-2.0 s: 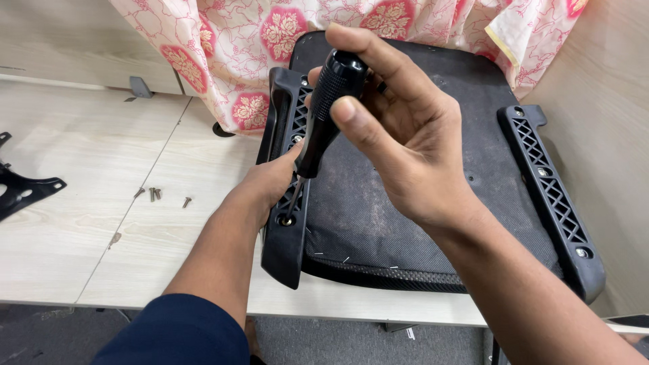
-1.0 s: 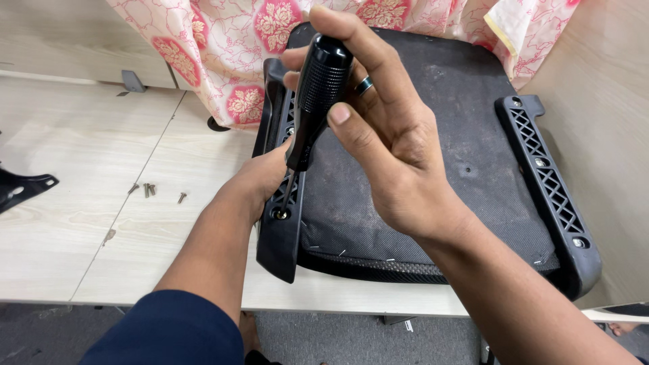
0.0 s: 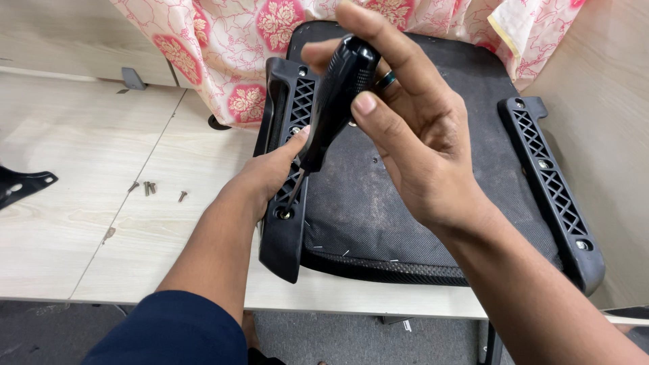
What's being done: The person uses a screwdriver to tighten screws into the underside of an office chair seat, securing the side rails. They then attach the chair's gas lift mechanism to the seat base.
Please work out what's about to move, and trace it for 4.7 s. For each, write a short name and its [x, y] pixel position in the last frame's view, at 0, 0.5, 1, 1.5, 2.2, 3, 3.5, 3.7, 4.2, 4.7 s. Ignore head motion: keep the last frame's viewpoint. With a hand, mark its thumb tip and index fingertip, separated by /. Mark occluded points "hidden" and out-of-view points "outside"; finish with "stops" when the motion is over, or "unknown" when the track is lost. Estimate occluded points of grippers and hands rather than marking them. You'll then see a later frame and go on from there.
black-handled screwdriver: [332, 106] [324, 108] [337, 108] [331, 109] [313, 100] [321, 104] [303, 108] [295, 102] [299, 97] [310, 106]
left hand: [309, 128]/[306, 165] [306, 129]/[308, 164] [313, 128]/[308, 158] [311, 129]/[303, 163] [310, 132]/[297, 164] [304, 128]/[290, 163] [311, 147]/[304, 168] [305, 144]/[303, 167] [313, 135]/[295, 170] [312, 139]/[298, 172]
right hand: [358, 106]/[360, 31] [351, 115]/[346, 39] [337, 105]/[353, 23] [329, 109]/[343, 23] [315, 105]/[309, 15] [317, 96]/[310, 23] [294, 106]/[286, 33] [304, 94]/[287, 17] [293, 99]/[285, 8] [296, 119]/[293, 33]

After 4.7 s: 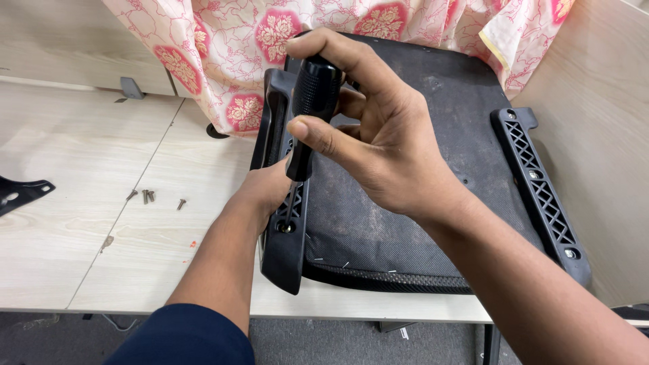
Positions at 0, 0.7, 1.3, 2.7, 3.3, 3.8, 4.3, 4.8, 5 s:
black-handled screwdriver: [309, 118] [316, 114] [299, 116] [290, 117] [318, 122] [332, 109] [311, 106] [297, 104] [287, 105]
left hand: [308, 146]/[293, 178] [303, 137]/[289, 174] [310, 145]/[296, 173] [309, 147]/[291, 181] [308, 162]/[303, 197] [302, 166]/[295, 193] [299, 165]/[296, 194] [303, 166]/[288, 195] [303, 165]/[285, 195]
right hand: [296, 130]/[294, 47] [316, 124]/[311, 34] [304, 135]/[287, 36] [297, 112]/[272, 44] [316, 125]/[304, 42] [331, 113]/[347, 11] [320, 101]/[310, 17] [271, 102]/[272, 23] [283, 103]/[266, 6]

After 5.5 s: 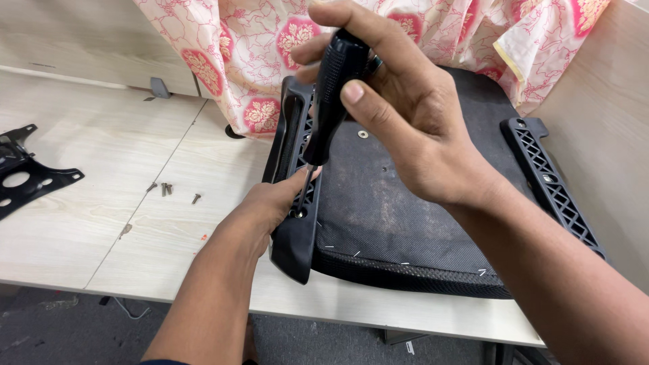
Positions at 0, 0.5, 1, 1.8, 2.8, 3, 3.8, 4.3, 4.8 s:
black-handled screwdriver: [331, 101] [339, 109] [410, 94] [374, 52] [341, 35] [353, 45] [371, 38] [364, 38] [346, 34]
left hand: [318, 169]/[308, 197] [321, 172]/[313, 201] [321, 170]/[303, 195] [309, 139]/[317, 173] [306, 141]/[323, 167] [307, 144]/[325, 171] [312, 151]/[318, 178] [309, 152]/[314, 185] [309, 149]/[317, 180]
right hand: [345, 95]/[326, 14] [319, 110]/[322, 40] [406, 86]/[437, 24] [361, 52]/outside [335, 60]/outside [344, 60]/outside [364, 46]/outside [355, 50]/outside [347, 28]/outside

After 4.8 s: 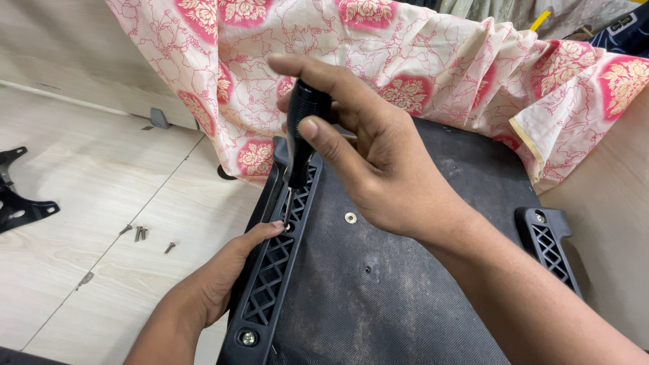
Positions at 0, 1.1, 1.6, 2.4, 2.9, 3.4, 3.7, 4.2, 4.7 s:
black-handled screwdriver: [302, 135] [320, 143] [318, 136] [309, 122] [290, 118] [298, 114] [306, 109] [316, 112] [329, 122]
left hand: [281, 221]/[292, 249] [308, 194]/[307, 222] [307, 193]/[294, 219] [303, 186]/[294, 217] [302, 186]/[293, 221] [290, 191]/[300, 221] [289, 194]/[300, 223] [292, 185]/[300, 217] [295, 184]/[302, 217]
right hand: [302, 129]/[284, 63] [329, 127]/[306, 80] [327, 127]/[313, 66] [304, 130]/[327, 36] [279, 165]/[271, 138] [287, 171]/[273, 148] [288, 164]/[278, 143] [302, 161]/[284, 143] [297, 174]/[289, 144]

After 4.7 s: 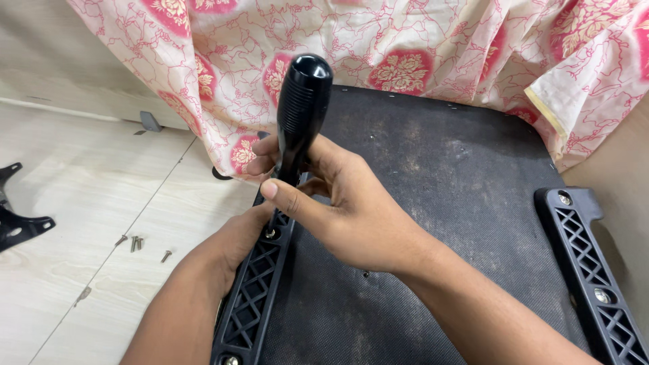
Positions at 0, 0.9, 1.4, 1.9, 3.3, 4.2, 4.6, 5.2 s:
black-handled screwdriver: [299, 123] [301, 113] [280, 108] [274, 111] [273, 120] [270, 124] [288, 119] [283, 126]
left hand: [285, 189]/[297, 222] [282, 224]/[273, 208] [281, 222]/[270, 213] [283, 225]/[271, 217] [283, 230]/[275, 219] [283, 230]/[279, 224] [284, 228]/[278, 218] [280, 231]/[274, 223]
right hand: [265, 188]/[257, 152] [262, 181]/[270, 163] [268, 181]/[264, 165] [262, 178]/[260, 167] [266, 182]/[260, 162] [255, 176]/[253, 147] [261, 177]/[281, 160] [259, 178]/[259, 143]

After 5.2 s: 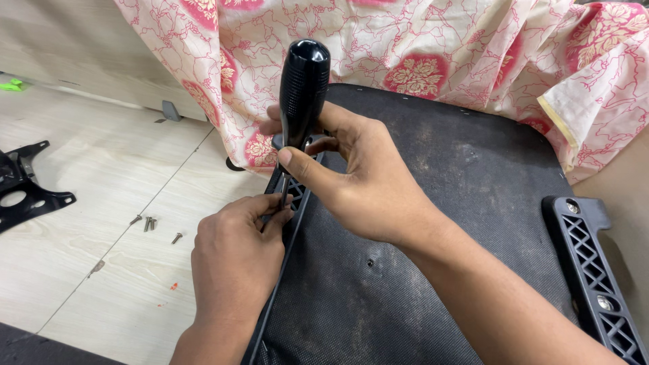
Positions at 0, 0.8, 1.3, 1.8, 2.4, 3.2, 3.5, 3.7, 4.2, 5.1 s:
black-handled screwdriver: [300, 106] [307, 102] [298, 99] [295, 100] [304, 102] [308, 105] [303, 104] [310, 103] [318, 102] [286, 103]
right hand: [275, 152]/[277, 121] [271, 150]/[302, 149] [291, 149]/[289, 123] [278, 155]/[281, 133] [279, 157]/[296, 148] [286, 156]/[277, 121] [276, 160]/[287, 148] [281, 162]/[294, 149] [290, 158]/[298, 147] [277, 161]/[280, 134]

